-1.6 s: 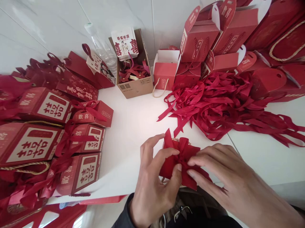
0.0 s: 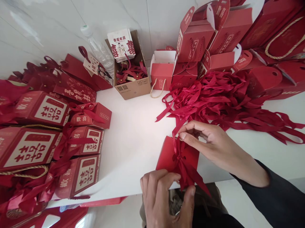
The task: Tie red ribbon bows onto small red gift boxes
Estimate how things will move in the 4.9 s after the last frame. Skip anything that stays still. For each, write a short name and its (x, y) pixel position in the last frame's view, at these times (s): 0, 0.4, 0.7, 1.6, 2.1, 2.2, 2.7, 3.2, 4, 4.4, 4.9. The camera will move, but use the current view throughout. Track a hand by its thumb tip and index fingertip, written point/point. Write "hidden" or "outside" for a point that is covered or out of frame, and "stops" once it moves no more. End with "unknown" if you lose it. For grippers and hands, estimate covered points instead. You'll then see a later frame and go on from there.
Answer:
red gift box with ribbon bow: (178, 160) (180, 161) (180, 160) (181, 160) (180, 157) (178, 157) (178, 158) (178, 158) (180, 155) (178, 153) (177, 155)
left hand: (180, 180)/(180, 179) (174, 182)/(185, 191) (176, 185)/(186, 194) (177, 186)/(190, 193) (176, 183)/(180, 175) (183, 181)/(180, 173) (169, 166)/(175, 167) (173, 165)/(177, 170) (174, 162)/(174, 169) (166, 157)/(165, 177) (162, 159)/(160, 179)
right hand: (179, 133)/(179, 138) (178, 133)/(180, 140) (177, 131)/(179, 139) (183, 136)/(186, 145) (182, 132)/(185, 141) (182, 132)/(186, 141) (181, 150)/(175, 141) (179, 141)/(185, 146) (178, 131)/(181, 134) (178, 130)/(181, 134) (178, 132)/(181, 137)

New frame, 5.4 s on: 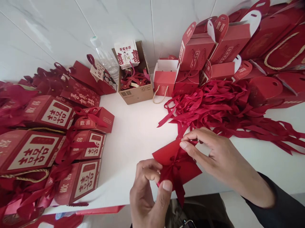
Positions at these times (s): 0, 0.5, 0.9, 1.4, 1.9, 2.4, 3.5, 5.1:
red gift box with ribbon bow: (176, 163) (174, 170) (174, 170) (176, 170) (175, 171) (174, 172) (173, 174) (178, 166)
left hand: (165, 174)/(160, 186) (153, 172)/(153, 185) (151, 169)/(152, 183) (152, 171)/(155, 181) (154, 179)/(155, 175) (146, 172)/(151, 177) (151, 176)/(155, 176) (162, 162)/(159, 161)
right hand: (181, 141)/(184, 146) (175, 147)/(176, 150) (173, 146)/(176, 152) (176, 145)/(178, 148) (187, 162)/(186, 158) (191, 152)/(193, 158) (179, 150)/(179, 148) unknown

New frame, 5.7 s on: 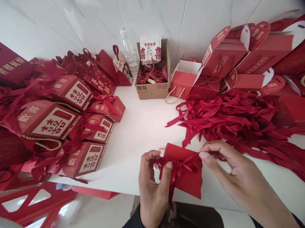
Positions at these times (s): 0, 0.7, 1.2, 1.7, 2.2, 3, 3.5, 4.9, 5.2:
red gift box with ribbon bow: (182, 169) (183, 169) (184, 169) (185, 168) (184, 168) (185, 172) (184, 172) (184, 189) (184, 190)
left hand: (166, 159)/(159, 155) (164, 161)/(164, 158) (174, 158)/(176, 166) (167, 157)/(169, 160) (175, 155)/(177, 164) (168, 157)/(171, 155) (164, 173)/(169, 182) (171, 174)/(170, 169) (174, 171)/(173, 180)
right hand: (201, 151)/(202, 156) (230, 144)/(234, 139) (199, 163)/(200, 169) (201, 160)/(199, 162) (194, 159)/(191, 159) (203, 167)/(201, 162) (197, 165)/(192, 149) (200, 185)/(200, 186) (198, 181)/(197, 188)

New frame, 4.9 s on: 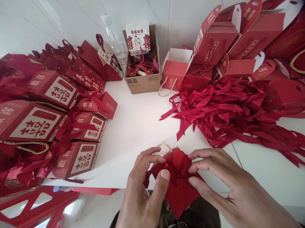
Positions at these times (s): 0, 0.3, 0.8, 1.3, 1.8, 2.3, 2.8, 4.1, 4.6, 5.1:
red gift box with ribbon bow: (177, 179) (177, 180) (177, 180) (179, 171) (179, 171) (179, 172) (179, 172) (180, 172) (177, 167) (166, 167)
left hand: (163, 166)/(163, 161) (167, 163)/(167, 172) (168, 164)/(166, 164) (163, 157)/(166, 164) (165, 159)/(166, 167) (166, 163)/(166, 157) (171, 167)/(174, 168) (175, 168)/(177, 167) (166, 158)/(168, 158) (151, 155)/(156, 162)
right hand: (193, 174)/(193, 175) (191, 171)/(190, 177) (187, 169)/(184, 175) (188, 156)/(187, 162) (192, 162)/(193, 165) (192, 168)/(190, 163) (194, 171)/(190, 169) (186, 170)/(188, 170) (189, 161)/(189, 163) (180, 157)/(180, 159)

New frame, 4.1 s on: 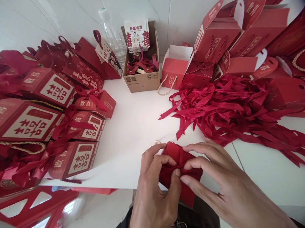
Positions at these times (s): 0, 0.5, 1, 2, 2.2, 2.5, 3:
red gift box with ribbon bow: (180, 173) (177, 168) (166, 168) (166, 181) (169, 179) stops
left hand: (174, 169)/(177, 168) (166, 159)/(168, 159) (150, 156)/(155, 163) (152, 188)/(150, 184) (152, 191)/(150, 187) (151, 188)/(150, 186) (157, 180)/(153, 168)
right hand: (186, 171)/(187, 171) (189, 162)/(189, 164) (180, 158)/(179, 159) unknown

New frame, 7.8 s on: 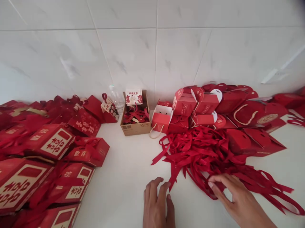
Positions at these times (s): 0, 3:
open red gift box with white lining and rope handle: (162, 119) outside
left hand: (162, 195)/(172, 186) outside/(152, 193)
right hand: (207, 184)/(207, 185) outside/(184, 201)

